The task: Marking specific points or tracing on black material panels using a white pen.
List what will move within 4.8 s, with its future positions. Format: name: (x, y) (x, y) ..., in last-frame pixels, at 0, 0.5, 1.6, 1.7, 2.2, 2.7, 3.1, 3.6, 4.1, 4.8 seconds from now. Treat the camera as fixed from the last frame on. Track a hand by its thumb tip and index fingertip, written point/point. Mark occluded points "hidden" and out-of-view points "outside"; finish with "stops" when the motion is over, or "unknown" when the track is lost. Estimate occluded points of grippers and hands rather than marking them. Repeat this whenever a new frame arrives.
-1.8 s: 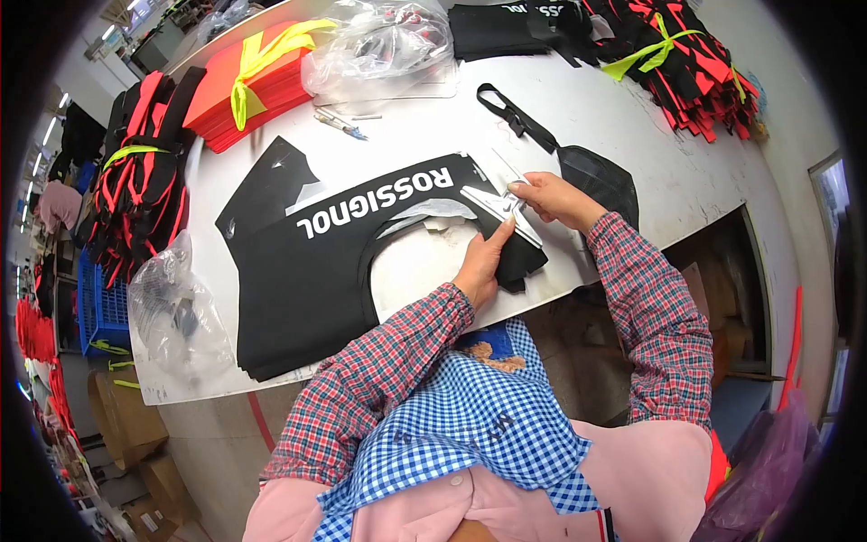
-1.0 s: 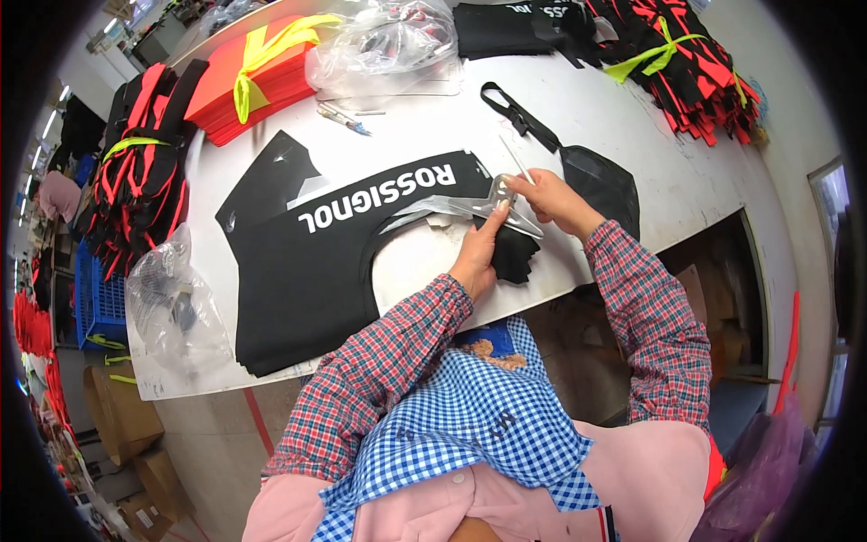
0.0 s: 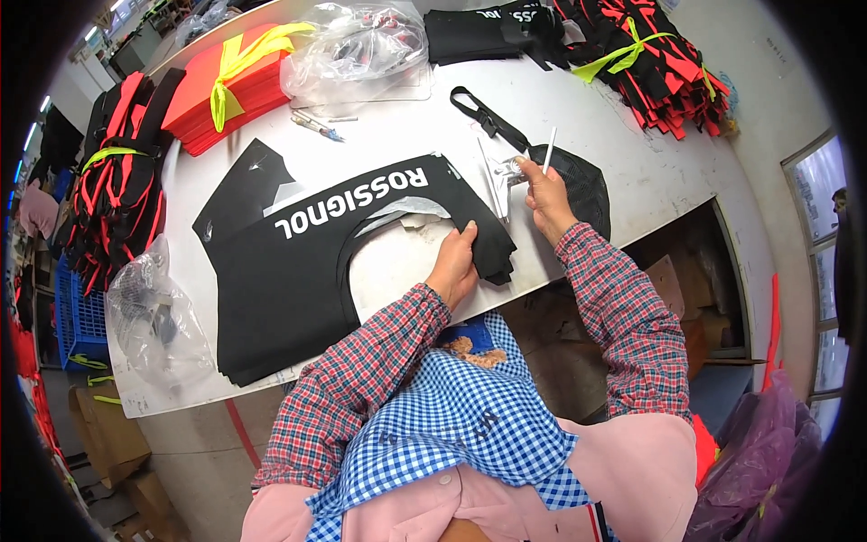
large metal binder clip: (500, 176) (483, 190) hidden hidden hidden hidden hidden (480, 195) stops
thin silver-white marking pen: (549, 152) (535, 168) (364, 131) (353, 120) stops
white pencil: (313, 119) (313, 119) (313, 119) (313, 119) (313, 119) (317, 119) (310, 78) (391, 148) hidden hidden
dark gray template sheet with holes: (248, 196) (248, 196) (248, 196) (248, 196) (248, 196) (248, 196) (244, 203) (250, 195) (152, 226) (283, 277)
black ROSSIGNOL fabric panel: (322, 247) (324, 246) (316, 244) (316, 244) (316, 244) (316, 244) (316, 244) (316, 244) (319, 246) (347, 212)
stack of black ROSSIGNOL panels: (298, 282) (300, 281) (294, 276) (294, 276) (294, 276) (294, 276) (294, 276) (294, 276) (294, 282) (336, 321)
left hand: (471, 221)/(484, 222) (498, 234)/(490, 223) (363, 310)/(316, 270) (325, 325)/(278, 293) (225, 331)/(195, 314) (229, 249)/(204, 257) (229, 246)/(212, 259) (223, 234)/(209, 237) (102, 243)/(100, 237) (222, 280)/(214, 277)
right hand: (517, 159)/(526, 168) (504, 177)/(512, 185) (366, 139)/(374, 142) (357, 129)/(364, 132) (358, 112)/(360, 110) (335, 126)/(338, 122) (323, 99)/(321, 88) (467, 92)/(439, 94) (433, 222)/(450, 182) (458, 206)/(461, 192)

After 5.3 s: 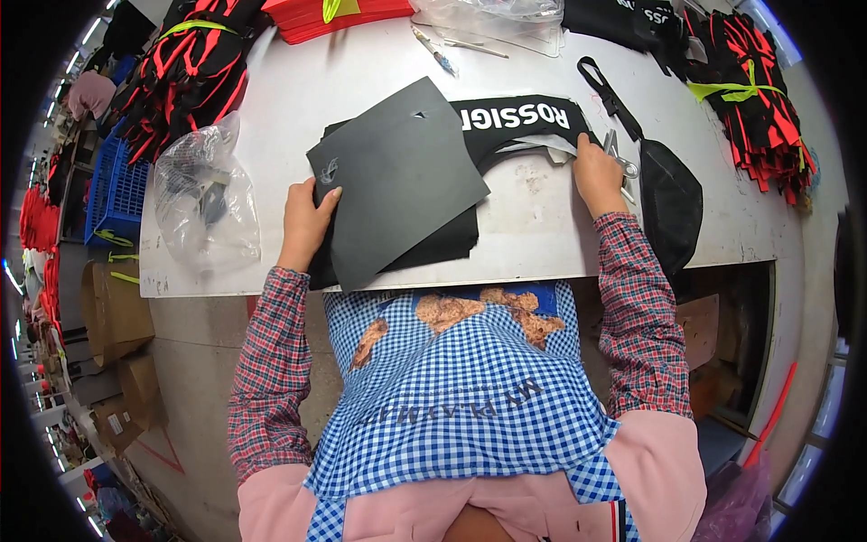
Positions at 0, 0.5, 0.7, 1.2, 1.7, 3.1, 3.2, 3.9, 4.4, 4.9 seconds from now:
white pencil: hidden (501, 187) (497, 198) (514, 194) (507, 192) (481, 186) (475, 182) (497, 183) stops
left hand: (336, 192)/(316, 182) (380, 272)/(360, 228) (362, 260)/(350, 219) (359, 263)/(335, 214) (367, 267)/(348, 222) (402, 259)/(399, 226) (403, 260)/(398, 228) (398, 261)/(397, 232) (395, 262)/(391, 236) (412, 256)/(398, 219)
right hand: (581, 155)/(586, 145) (475, 193)/(492, 202) (471, 206)/(489, 216) (488, 188)/(498, 212) (474, 202)/(492, 214) (487, 176)/(483, 177) (485, 171)/(480, 174) (471, 198)/(488, 200) (465, 203)/(484, 203) (474, 191)/(486, 202)

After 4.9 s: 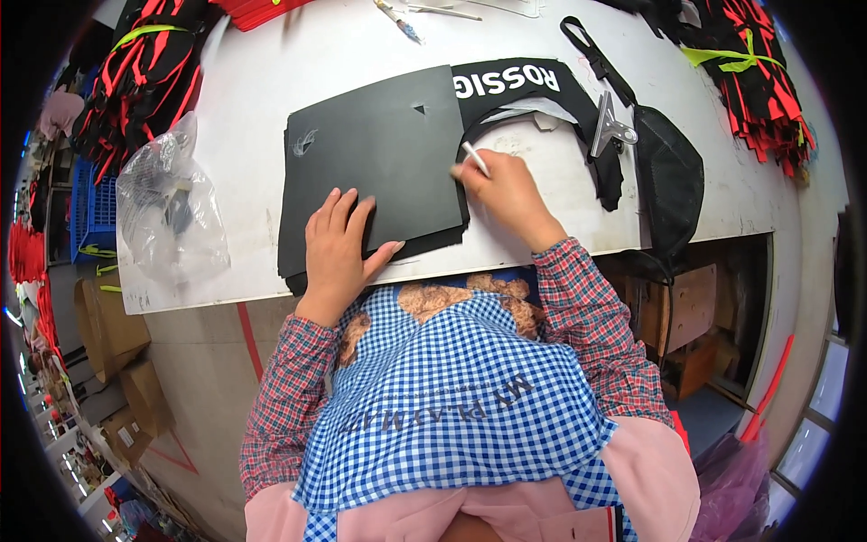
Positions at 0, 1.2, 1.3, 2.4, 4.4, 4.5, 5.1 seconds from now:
white pencil: (478, 161) (450, 85) (450, 86) (380, 91) (411, 235) (407, 240) (396, 254)
dark gray template sheet with holes: (374, 165) (375, 167) (375, 167) (375, 167) (306, 137) (302, 136) (291, 138)
black ROSSIGNOL fabric panel: (474, 98) (474, 98) (474, 98) (474, 98) (474, 98) (474, 98) (416, 138)
right hand: (456, 166)/(470, 177) (423, 91)/(433, 95) (423, 92)/(432, 96) (351, 105)/(356, 116) (427, 232)/(412, 216) (423, 239)/(405, 223) (412, 238)/(405, 227)

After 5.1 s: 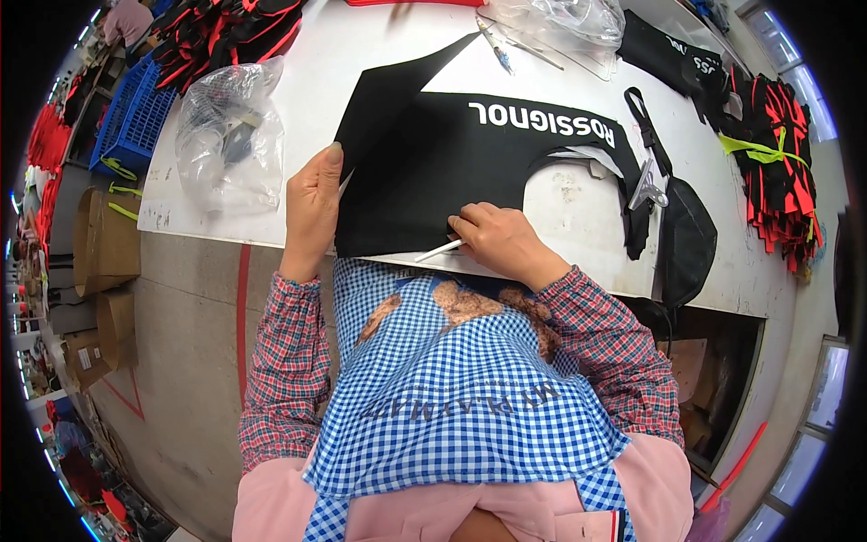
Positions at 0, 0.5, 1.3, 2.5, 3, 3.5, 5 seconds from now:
white pencil: (444, 248) (443, 227) (726, 259) (512, 176) (523, 184) (522, 188) (532, 189)
dark gray template sheet with holes: (382, 112) (376, 106) (431, 119) (442, 154) (456, 157) (463, 157) (429, 163)
black ROSSIGNOL fabric panel: (492, 152) (493, 150) (692, 211) (698, 221) stops
left hand: (338, 150)/(352, 164) (328, 147)/(344, 169) (396, 179)/(397, 164) (437, 229)/(434, 200) (441, 232)/(447, 208) (440, 232)/(447, 209) unknown
right hand: (463, 238)/(460, 226) (460, 228)/(461, 220) (716, 255)/(716, 268) (496, 196)/(509, 202) (506, 204)/(515, 216) (505, 207)/(514, 218) (517, 206)/(522, 215)

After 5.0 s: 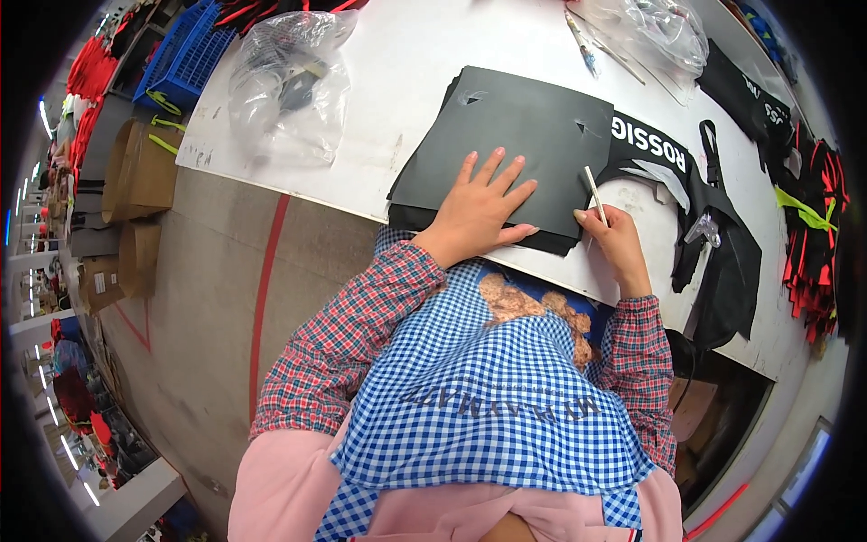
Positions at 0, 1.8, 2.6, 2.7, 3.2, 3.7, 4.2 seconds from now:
white pencil: (596, 198) (609, 123) (512, 79) (505, 80) (507, 74) (334, 97) hidden
dark gray template sheet with holes: (508, 152) (521, 131) (521, 131) (521, 131) (521, 131) (521, 131) (538, 140)
right hand: (578, 212)/(581, 222) (592, 115)/(596, 125) (484, 83)/(488, 94) (477, 85)/(483, 93) (482, 80)/(488, 87) (339, 129)/(307, 131) unknown

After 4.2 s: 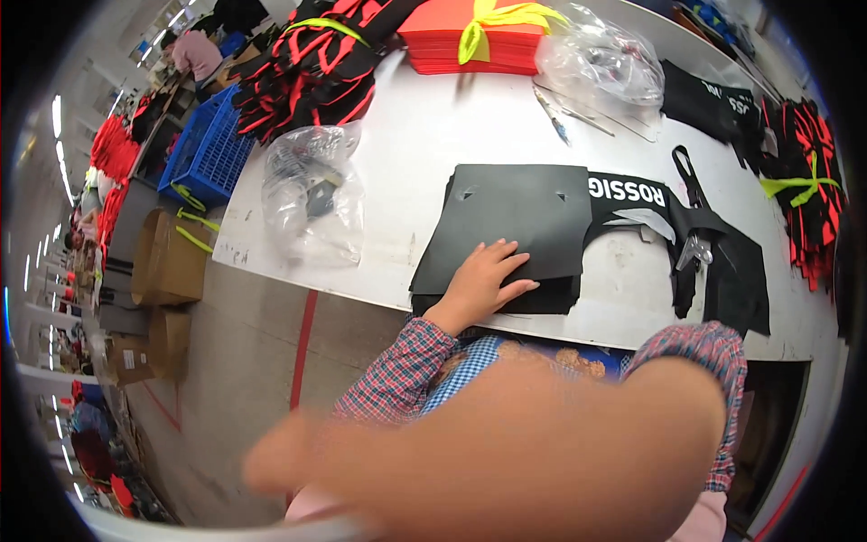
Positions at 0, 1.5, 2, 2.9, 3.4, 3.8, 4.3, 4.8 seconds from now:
white pencil: (305, 530) (496, 299) (501, 271) (763, 303) (702, 175) (643, 148) (645, 142) (524, 235)
dark gray template sheet with holes: (512, 224) (448, 176) (438, 169) (486, 200) (514, 230) stops
black ROSSIGNOL fabric panel: (603, 201) (549, 222) (559, 222) (742, 253) (751, 264) stops
white tissue paper sheet: hidden hidden hidden (675, 173) (675, 159) (672, 155) (659, 121) (503, 202)
left hand: (534, 288)/(528, 256) (405, 200)/(422, 231) (388, 199)/(416, 195) (452, 223)/(446, 250) (515, 293)/(517, 268) (514, 304)/(514, 276) (515, 306)/(516, 278) (483, 230)/(491, 212)
right hand: (422, 473)/(347, 367) (512, 299)/(512, 289) (517, 274)/(515, 264) (756, 309)/(760, 314) (701, 184)/(704, 187) (650, 166)/(659, 163) (652, 147)/(656, 145) (526, 244)/(523, 225)

